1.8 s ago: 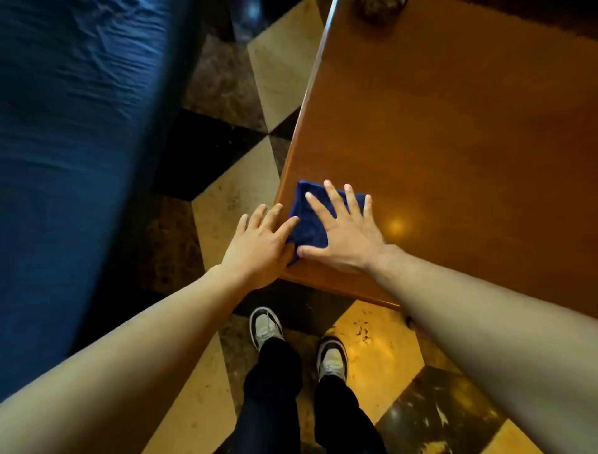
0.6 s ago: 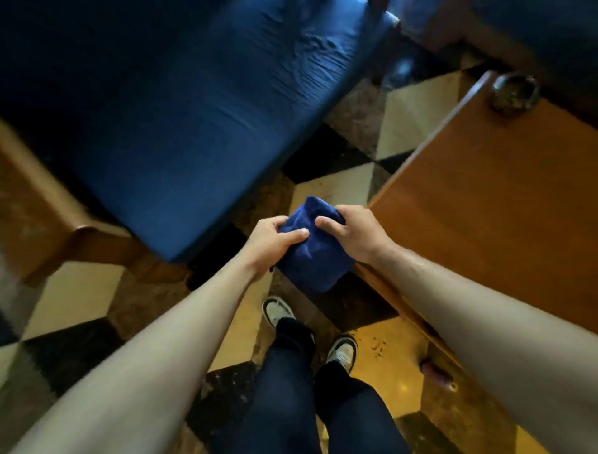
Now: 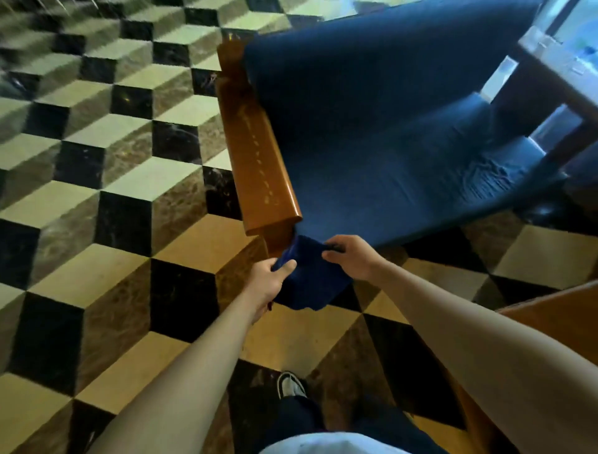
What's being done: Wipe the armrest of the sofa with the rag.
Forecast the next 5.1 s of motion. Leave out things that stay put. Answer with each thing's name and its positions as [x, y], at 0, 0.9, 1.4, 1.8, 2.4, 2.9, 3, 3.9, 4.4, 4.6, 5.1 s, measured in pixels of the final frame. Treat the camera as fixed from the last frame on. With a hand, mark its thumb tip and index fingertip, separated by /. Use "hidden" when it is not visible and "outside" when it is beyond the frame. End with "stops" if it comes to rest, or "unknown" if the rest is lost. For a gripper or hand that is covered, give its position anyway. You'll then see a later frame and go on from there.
blue rag: [311, 273] [292, 202] [283, 207] [289, 202] [258, 206] [274, 212] [280, 204] [261, 204] [284, 190] [291, 211] [255, 209]
left hand: [293, 261]/[296, 266] [282, 196]/[275, 199] [250, 179]/[244, 182] [238, 170]/[243, 187] [238, 165]/[246, 175] [236, 166]/[246, 180] [236, 165]/[245, 177] [232, 155]/[240, 170] [233, 155]/[240, 170] [234, 156]/[241, 170] [225, 163]/[237, 181]
right hand: [324, 254]/[320, 253] [305, 196]/[310, 198] [291, 182]/[297, 205] [292, 176]/[299, 196] [241, 202]/[267, 191] [269, 202]/[294, 201] [274, 190]/[300, 192] [244, 206]/[267, 193] [284, 173]/[297, 187] [297, 195]/[303, 209] [242, 207]/[260, 190]

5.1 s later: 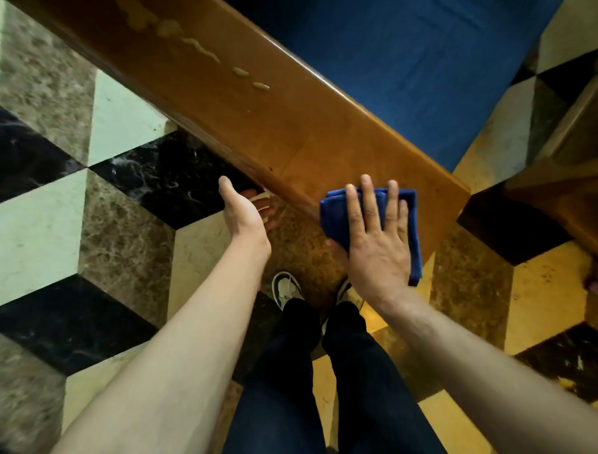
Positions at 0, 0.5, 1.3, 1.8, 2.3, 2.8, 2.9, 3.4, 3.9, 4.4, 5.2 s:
blue rag: [370, 227] [270, 156] [263, 73] [230, 50] [169, 21] [129, 7] [122, 8] [117, 4] [140, 17] [158, 31] [144, 56]
left hand: [220, 176]/[256, 186] [188, 166]/[225, 163] [147, 95]/[177, 105] [118, 73]/[156, 80] [50, 43]/[100, 52] [17, 0]/[71, 24] outside/[63, 19] outside/[55, 11] [48, 22]/[84, 40] [51, 27]/[74, 40] [98, 63]/[140, 82]
right hand: [327, 234]/[347, 185] [250, 179]/[222, 155] [236, 33]/[249, 5] [197, 63]/[196, 24] outside outside outside outside [113, 4]/outside [120, 3]/outside [136, 77]/[119, 22]

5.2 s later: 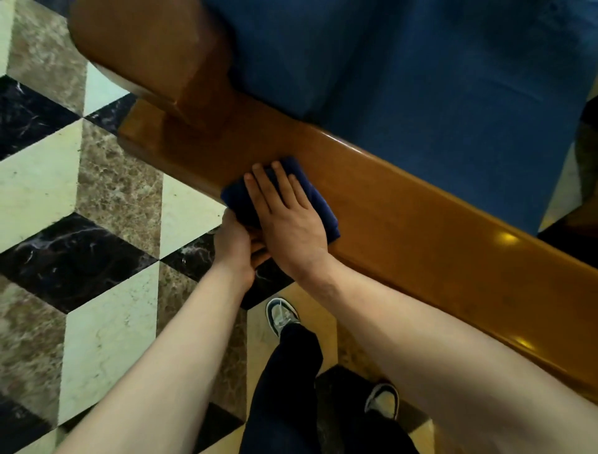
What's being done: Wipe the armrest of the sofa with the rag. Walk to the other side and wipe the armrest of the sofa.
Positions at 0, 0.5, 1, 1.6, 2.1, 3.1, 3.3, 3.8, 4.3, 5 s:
blue rag: [280, 199] [522, 329] [568, 424] outside outside outside outside outside outside outside
left hand: [237, 209]/[264, 214] [456, 296]/[457, 304] [596, 435]/[575, 437] outside outside outside outside outside outside outside
right hand: [272, 217]/[261, 177] [493, 340]/[492, 305] outside/[579, 417] outside outside/[204, 438] outside outside outside outside outside

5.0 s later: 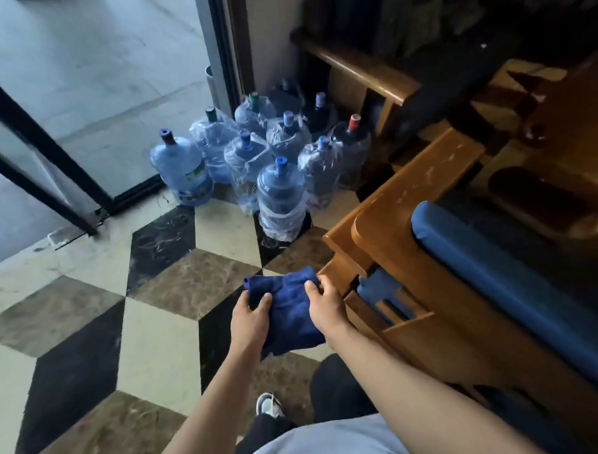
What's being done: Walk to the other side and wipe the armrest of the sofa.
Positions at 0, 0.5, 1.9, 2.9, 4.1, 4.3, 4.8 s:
blue rag: [285, 312] [303, 223] [371, 209] [428, 198] [467, 163] [474, 155] [453, 140]
left hand: [269, 290]/[269, 285] [294, 212]/[289, 204] [369, 197]/[368, 203] [413, 164]/[411, 179] [449, 135]/[451, 146] [452, 135]/[455, 144] [438, 129]/[441, 140]
right hand: [307, 278]/[306, 283] [328, 215]/[330, 220] [375, 199]/[391, 218] [419, 191]/[450, 189] [460, 150]/[487, 156] [468, 139]/[490, 149] [434, 136]/[437, 133]

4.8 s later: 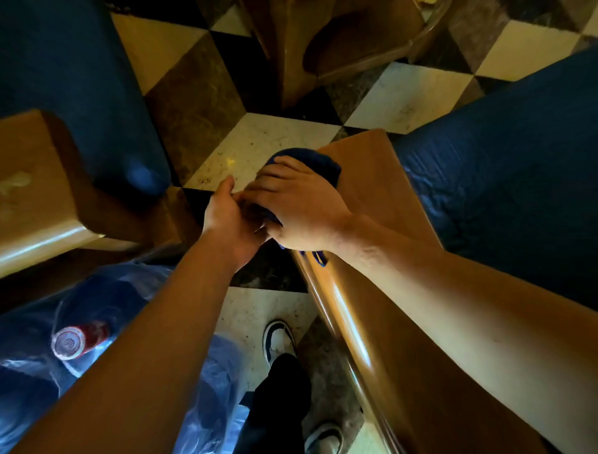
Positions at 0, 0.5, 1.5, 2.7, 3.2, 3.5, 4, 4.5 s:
blue rag: [299, 183] [370, 299] outside [361, 232] [351, 169] [385, 215] outside outside
left hand: [234, 183]/[265, 188] [285, 248]/[280, 241] outside [325, 188]/[324, 163] [301, 141]/[308, 143] [344, 205]/[334, 183] outside outside
right hand: [265, 224]/[247, 198] [339, 317]/[366, 270] outside [303, 247]/[339, 194] [298, 174]/[317, 138] [351, 209]/[383, 174] outside/[447, 444] outside

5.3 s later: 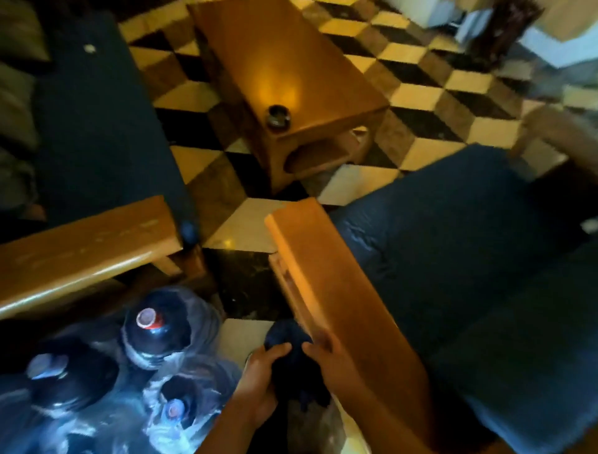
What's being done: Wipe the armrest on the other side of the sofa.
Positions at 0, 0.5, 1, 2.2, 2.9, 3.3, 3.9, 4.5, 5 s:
blue rag: [294, 363] [242, 288] [213, 190] [151, 188] [132, 226] [76, 243] outside outside outside
left hand: [291, 350]/[296, 349] [237, 288]/[234, 287] [218, 212]/[210, 205] [153, 193]/[149, 198] [162, 244]/[172, 246] [53, 305]/[76, 300] outside outside outside
right hand: [302, 347]/[308, 332] [240, 269]/[244, 264] [215, 187]/[214, 182] [159, 177]/[143, 183] [123, 224]/[110, 216] [58, 251]/[45, 234] outside outside outside

